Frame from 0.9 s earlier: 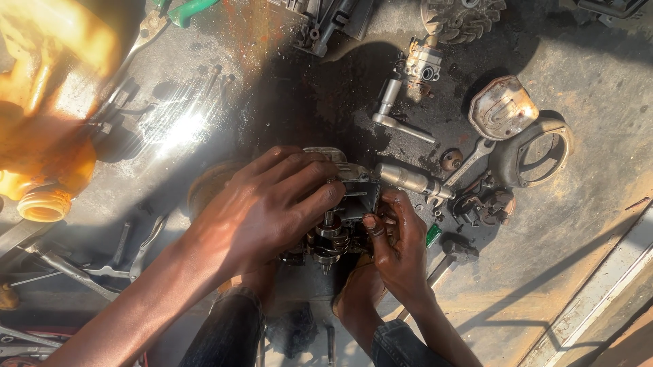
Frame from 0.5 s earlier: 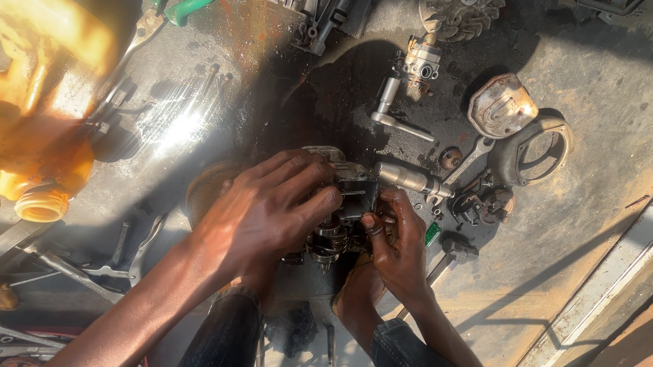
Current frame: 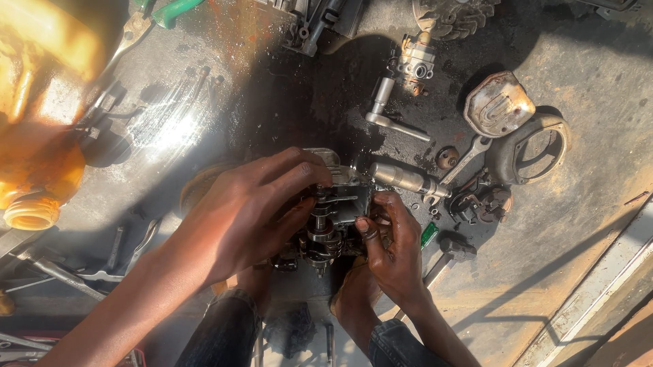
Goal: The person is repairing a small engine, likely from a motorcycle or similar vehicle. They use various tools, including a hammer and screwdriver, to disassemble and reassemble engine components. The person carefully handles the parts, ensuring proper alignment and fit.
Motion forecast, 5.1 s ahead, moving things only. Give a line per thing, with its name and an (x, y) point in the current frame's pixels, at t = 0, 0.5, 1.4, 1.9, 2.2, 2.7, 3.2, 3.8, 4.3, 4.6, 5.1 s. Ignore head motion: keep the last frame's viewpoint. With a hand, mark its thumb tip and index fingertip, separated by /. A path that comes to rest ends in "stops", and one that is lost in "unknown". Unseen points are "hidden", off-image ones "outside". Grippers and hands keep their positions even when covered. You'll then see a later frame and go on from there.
small metal engine block with crankshaft: (322, 210) (320, 213) (337, 219) (339, 221) (337, 219) (331, 218) (326, 218) (315, 216) (306, 219) (305, 223) (306, 227)
left hand: (297, 213)/(306, 183) (292, 228)/(312, 199) (315, 246)/(364, 224) (342, 252)/(370, 228) (335, 251)/(358, 225) (333, 262)/(339, 234) (305, 248)/(310, 219) (292, 239)/(282, 199) (282, 237)/(275, 197) (279, 242)/(269, 190) (232, 251)/(235, 204)
right hand: (359, 217)/(365, 204) (357, 230)/(368, 206) (390, 222)/(386, 206) (392, 221)/(388, 205) (389, 219)/(386, 198) (380, 218)/(375, 195) (367, 220)/(367, 199) (359, 222)/(361, 200) (347, 225)/(349, 202) stops

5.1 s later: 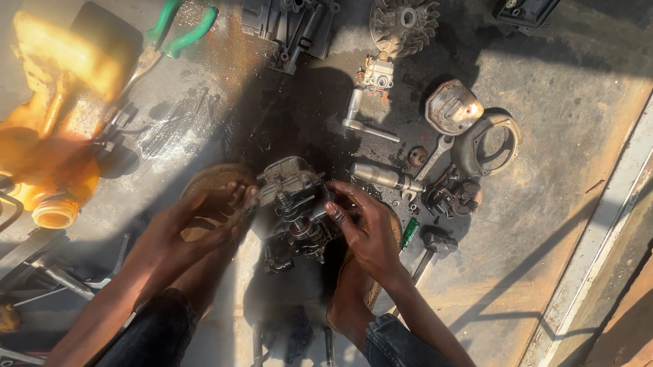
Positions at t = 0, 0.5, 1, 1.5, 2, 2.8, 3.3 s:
small metal engine block with crankshaft: (295, 210) (292, 208) (291, 208) (294, 209) (289, 211) (303, 202) (306, 203)
left hand: (231, 234)/(233, 196) (246, 239)/(251, 205) (260, 236)/(259, 209) (259, 243)/(258, 195) (250, 242)/(250, 189) (275, 216)/(270, 175) (273, 218)/(271, 174)
right hand: (328, 206)/(331, 183) (330, 206)/(333, 185) (339, 203)/(337, 187) (372, 209)/(367, 199) (370, 226)/(368, 216) (333, 248)/(347, 211) (330, 249)/(348, 208)

